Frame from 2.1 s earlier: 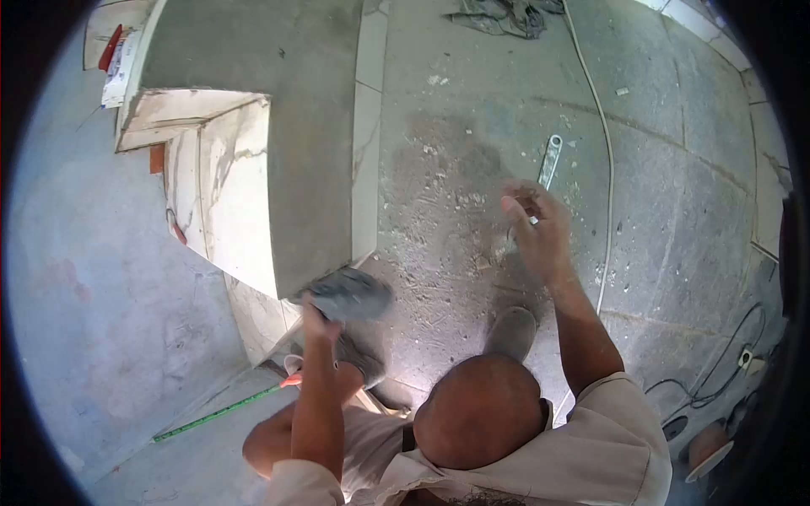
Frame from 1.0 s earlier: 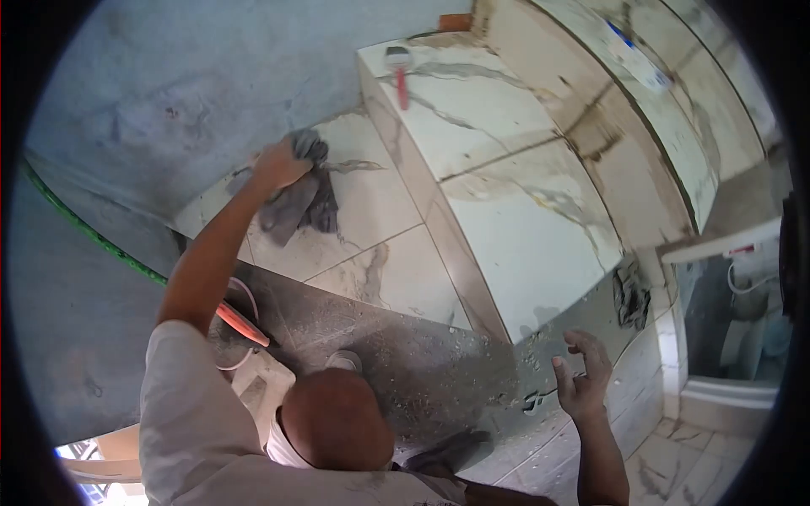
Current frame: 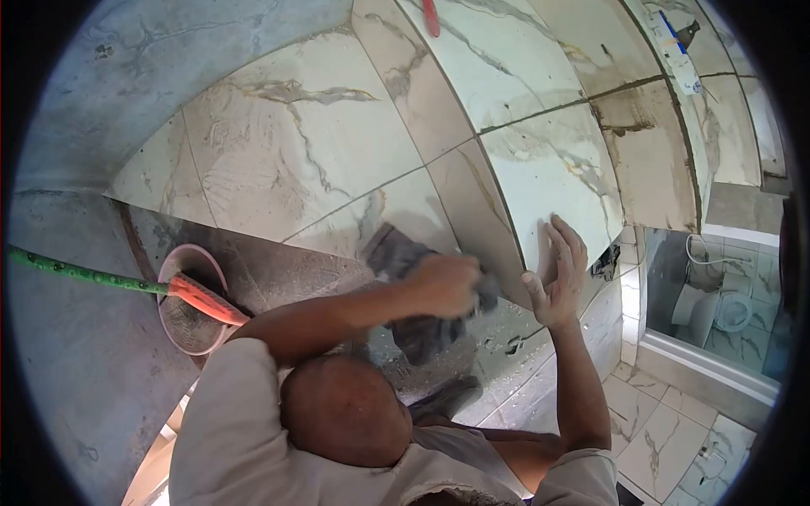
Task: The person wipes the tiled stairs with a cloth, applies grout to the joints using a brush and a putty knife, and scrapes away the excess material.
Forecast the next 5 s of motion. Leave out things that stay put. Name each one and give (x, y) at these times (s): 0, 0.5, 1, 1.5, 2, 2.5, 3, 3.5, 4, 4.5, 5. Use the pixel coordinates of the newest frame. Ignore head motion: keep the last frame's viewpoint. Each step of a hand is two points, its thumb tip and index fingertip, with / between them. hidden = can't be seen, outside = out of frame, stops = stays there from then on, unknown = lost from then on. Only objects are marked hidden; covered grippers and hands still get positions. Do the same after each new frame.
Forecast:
large grey cloth: (424, 291) (415, 197) (419, 220) (415, 277) (437, 264) (447, 342) (277, 234) (216, 184) (135, 158) (369, 187) (282, 82)
left hand: (464, 293)/(466, 281) (441, 183)/(431, 149) (453, 189)/(446, 168) (452, 289)/(449, 270) (429, 229)/(430, 202) (453, 354)/(464, 339) (309, 222)/(321, 160) (275, 183)/(254, 159) (154, 148)/(111, 157) (430, 276)/(445, 250) (343, 86)/(328, 61)
right hand: (518, 272)/(551, 224) (521, 263)/(554, 218) (514, 264)/(551, 219) (544, 271)/(567, 224) (551, 275)/(568, 228) (547, 271)/(570, 226) (546, 267)/(564, 226) (542, 263)/(560, 223) (538, 261)/(560, 223) stops

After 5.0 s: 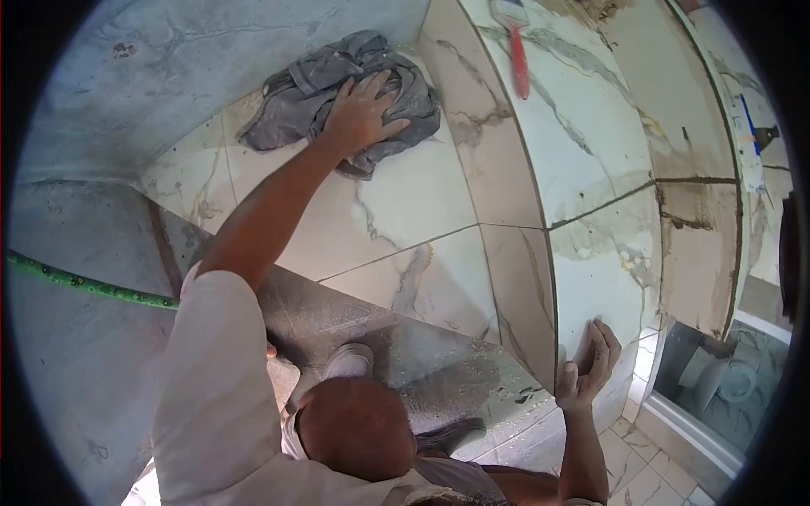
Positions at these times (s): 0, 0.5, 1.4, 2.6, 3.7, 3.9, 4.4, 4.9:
large grey cloth: (335, 104) (170, 184) (347, 105) (333, 103) (185, 167) (245, 176) (159, 205) (156, 203)
left hand: (404, 120)/(390, 87) (163, 158)/(150, 149) (422, 102)/(425, 70) (371, 49)/(371, 46) (187, 138)/(176, 108) (317, 186)/(311, 156) (167, 187)/(160, 180) (184, 185)/(162, 180)

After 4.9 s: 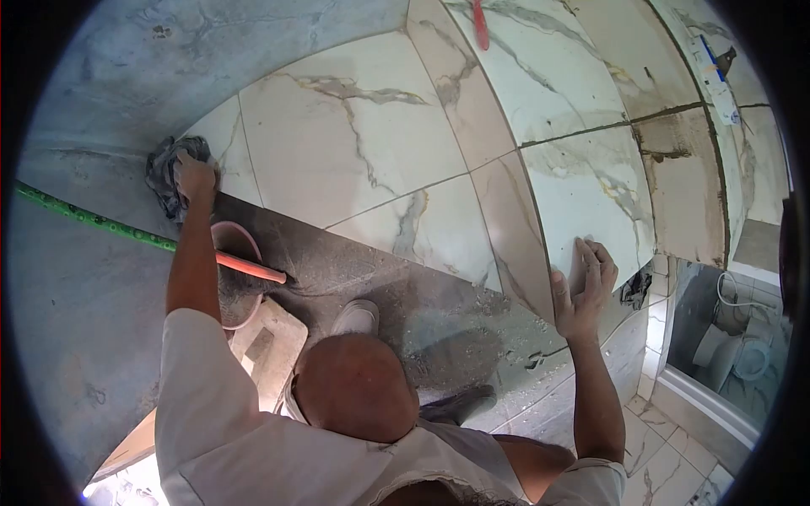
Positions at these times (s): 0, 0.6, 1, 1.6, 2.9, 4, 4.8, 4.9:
large grey cloth: (177, 172) (304, 172) (341, 181) (367, 190) (424, 258) (424, 301) stops
left hand: (204, 156)/(183, 152) (382, 212)/(394, 203) (419, 185)/(435, 182) (448, 182)/(458, 177) (495, 272)/(498, 254) (420, 233)/(423, 195) (482, 39)/(458, 33) (492, 6)/(470, 3)

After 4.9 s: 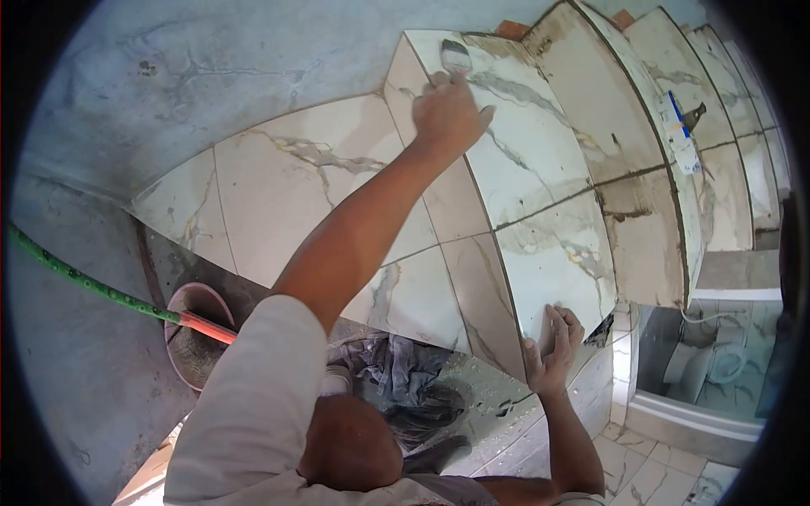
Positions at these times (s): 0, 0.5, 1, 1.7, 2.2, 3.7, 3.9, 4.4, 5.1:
red-handled paintbrush: (457, 66) (346, 129) (366, 102) (376, 101) (382, 100) (388, 77) (379, 87) (364, 87) (268, 119)
left hand: (479, 86)/(457, 79) (330, 143)/(325, 139) (354, 106)/(351, 105) (364, 90)/(357, 95) (367, 88)/(364, 86) (370, 85)/(370, 86) (376, 82)/(374, 84) (356, 90)/(355, 91) (267, 116)/(264, 119)

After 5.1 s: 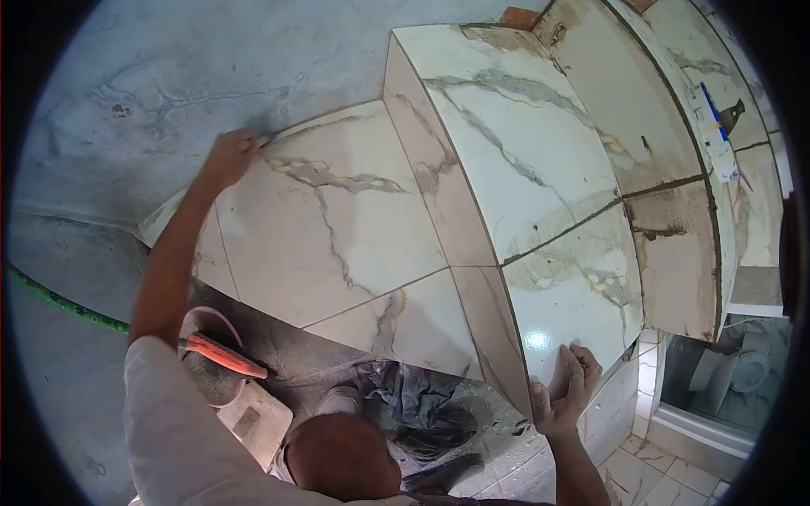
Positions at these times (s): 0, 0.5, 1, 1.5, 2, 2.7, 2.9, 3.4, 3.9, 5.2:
red-handled paintbrush: (254, 143) (354, 99) (375, 95) (380, 81) (374, 85) (369, 84) (370, 89) (369, 96) (358, 83) (390, 161)
left hand: (255, 139)/(253, 142) (355, 105)/(355, 104) (373, 89)/(374, 92) (372, 82)/(371, 88) (371, 84)/(373, 84) (369, 82)/(370, 83) (369, 85)/(369, 88) (364, 90)/(367, 92) (355, 85)/(353, 88) (390, 159)/(389, 167)

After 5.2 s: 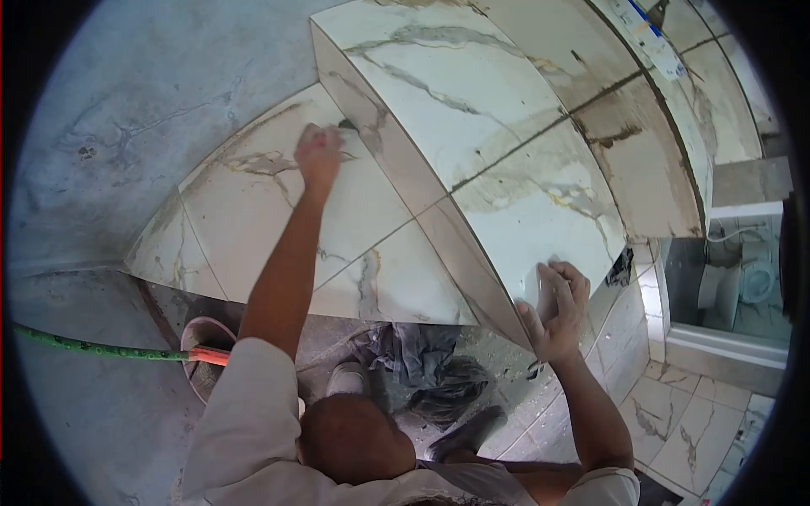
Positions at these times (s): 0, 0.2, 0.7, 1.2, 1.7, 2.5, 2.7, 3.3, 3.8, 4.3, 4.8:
red-handled paintbrush: (334, 133) (421, 284) (428, 295) (467, 356) (473, 369) (442, 286) (458, 367) (308, 315) (214, 312) (282, 111) (160, 179)
left hand: (334, 130)/(335, 139) (412, 265)/(409, 267) (425, 288)/(424, 291) (466, 353)/(465, 351) (470, 371)/(471, 371) (450, 317)/(451, 317) (461, 361)/(460, 359) (321, 314)/(315, 315) (222, 303)/(215, 306) (281, 110)/(281, 112) (167, 175)/(162, 181)

